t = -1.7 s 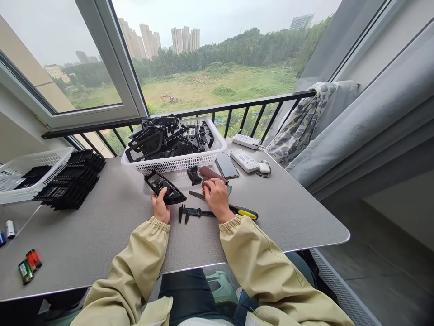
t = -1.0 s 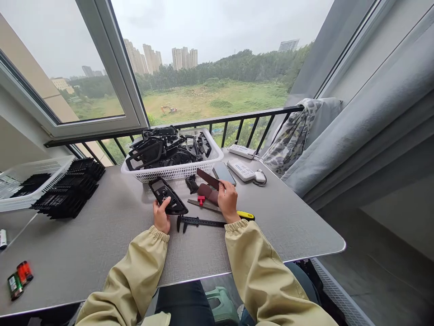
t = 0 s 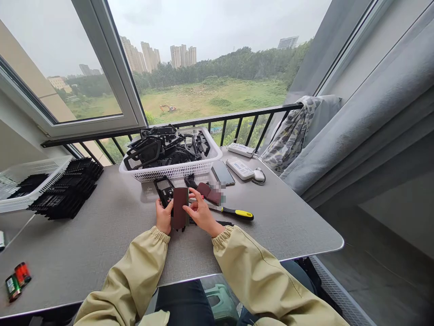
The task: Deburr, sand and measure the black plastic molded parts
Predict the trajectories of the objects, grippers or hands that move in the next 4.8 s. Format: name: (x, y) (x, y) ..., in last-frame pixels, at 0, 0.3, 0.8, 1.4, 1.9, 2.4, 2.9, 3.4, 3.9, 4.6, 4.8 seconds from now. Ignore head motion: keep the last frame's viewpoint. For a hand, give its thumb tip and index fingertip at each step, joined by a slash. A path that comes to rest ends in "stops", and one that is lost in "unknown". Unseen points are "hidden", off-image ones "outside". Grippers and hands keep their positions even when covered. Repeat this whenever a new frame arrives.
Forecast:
black plastic molded part: (166, 192) (166, 193) (168, 192) (172, 193) (186, 213) (184, 238) (186, 242) stops
reddish-brown and green sandpaper: (180, 207) (180, 210) (181, 209) (184, 211) (200, 208) (195, 223) (198, 220) stops
left hand: (175, 197)/(166, 198) (176, 198)/(167, 198) (179, 198)/(167, 196) (178, 199)/(170, 197) (183, 204)/(185, 203) (176, 197)/(176, 196) (179, 196)/(180, 205) (184, 199)/(178, 208) (183, 198)/(177, 208) (186, 202)/(178, 208) (188, 206)/(179, 209)
right hand: (184, 206)/(186, 191) (183, 206)/(185, 198) (186, 203)/(187, 197) (186, 200)/(183, 202) (200, 190)/(197, 192) (186, 205)/(184, 205) (188, 203)/(188, 205) (188, 206)/(192, 210) (188, 206)/(193, 210) (190, 205)/(192, 208) (190, 203)/(192, 207)

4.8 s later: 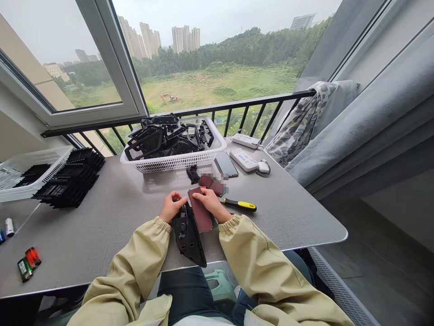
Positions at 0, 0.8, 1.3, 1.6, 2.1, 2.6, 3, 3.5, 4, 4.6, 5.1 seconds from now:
black plastic molded part: (188, 234) (185, 237) (186, 232) (178, 230) (177, 236) (177, 236) (179, 232) (184, 231) (182, 233) (186, 228) (182, 232)
reddish-brown and green sandpaper: (201, 210) (201, 210) (202, 210) (210, 209) (220, 215) (219, 215) (215, 210) (208, 210) (205, 215) (206, 209) (210, 210)
left hand: (190, 197)/(181, 200) (190, 196)/(183, 199) (188, 196)/(185, 197) (190, 203)/(188, 206) (193, 214)/(190, 217) (193, 214)/(190, 216) (187, 202)/(189, 198) (182, 193)/(182, 196) (187, 193)/(181, 198) (186, 192)/(185, 195) (187, 196)/(192, 192)
right hand: (193, 194)/(194, 198) (191, 195)/(193, 198) (192, 194)/(193, 197) (196, 193)/(200, 198) (200, 204)/(207, 205) (200, 203)/(206, 205) (200, 194)/(202, 199) (194, 192)/(197, 198) (191, 197)/(192, 201) (196, 190)/(199, 194) (196, 193)/(200, 197)

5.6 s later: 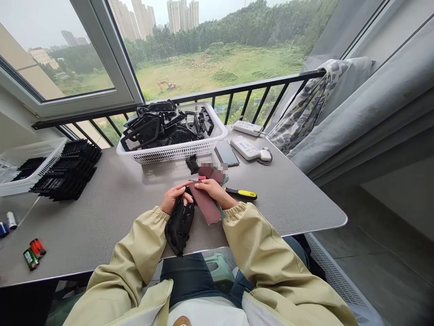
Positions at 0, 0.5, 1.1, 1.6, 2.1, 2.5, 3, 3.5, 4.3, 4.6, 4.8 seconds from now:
black plastic molded part: (180, 223) (180, 223) (180, 225) (186, 227) (184, 227) (186, 226) (186, 227) (184, 228) (195, 177) (190, 176) (190, 177)
reddish-brown and green sandpaper: (205, 204) (208, 203) (208, 199) (204, 201) (205, 202) (206, 203) (210, 204) (209, 206) (234, 180) (202, 197) (194, 203)
left hand: (187, 188)/(194, 182) (188, 188)/(195, 183) (188, 186)/(188, 191) (189, 186)/(189, 193) (190, 186)/(192, 191) (192, 194)/(195, 189) (193, 195)/(196, 189) (191, 191)/(196, 191) (172, 177)/(168, 178) (177, 180)/(169, 181) (177, 181)/(172, 182)
right hand: (194, 185)/(200, 189) (195, 184)/(203, 188) (196, 180)/(202, 186) (194, 182)/(201, 188) (194, 183)/(200, 189) (195, 183)/(202, 188) (195, 185)/(204, 189) (195, 186)/(205, 190) (231, 161)/(231, 167) (200, 177)/(202, 184) (189, 187)/(191, 192)

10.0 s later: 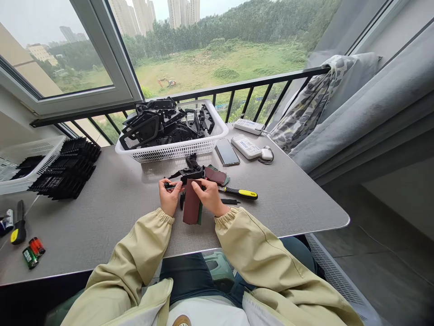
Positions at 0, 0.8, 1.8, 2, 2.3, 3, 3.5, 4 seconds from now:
black plastic molded part: (186, 176) (185, 177) (183, 178) (184, 180) (184, 177) (175, 178) stops
reddish-brown and green sandpaper: (192, 202) (192, 206) (204, 194) (207, 193) (205, 197) (195, 209) stops
left hand: (181, 181)/(169, 182) (181, 186)/(168, 180) (176, 182)/(160, 178) (176, 183)/(160, 178) (177, 181)/(170, 180) (181, 182)/(183, 180) (187, 188)/(185, 183) (181, 182)/(179, 181)
right hand: (192, 183)/(190, 190) (189, 185)/(189, 191) (203, 175)/(204, 181) (206, 173)/(207, 180) (204, 175)/(203, 181) (189, 187)/(191, 192) stops

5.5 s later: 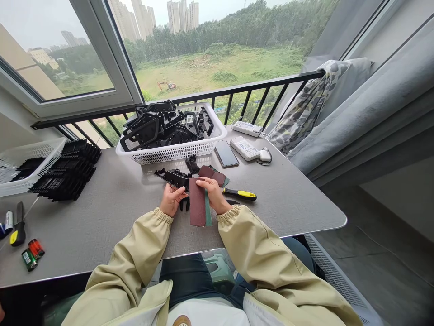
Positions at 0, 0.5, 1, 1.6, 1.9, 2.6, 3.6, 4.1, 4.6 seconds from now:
reddish-brown and green sandpaper: (199, 202) (194, 207) (193, 208) (194, 206) (197, 210) (193, 203) (189, 203) (189, 207) (192, 208)
left hand: (185, 186)/(178, 182) (179, 181)/(176, 180) (181, 182)/(177, 180) (182, 183)/(176, 180) (181, 183)/(176, 179) (176, 179)/(169, 178) (181, 183)/(169, 182) (182, 184)/(171, 183) (183, 185)/(175, 184)
right hand: (197, 180)/(197, 185) (190, 186)/(189, 190) (188, 189)/(187, 192) (192, 185)/(191, 189) (191, 188)/(193, 193) (193, 183)/(194, 189) (191, 183)/(192, 187) (189, 184)/(190, 191) (190, 184)/(193, 192)

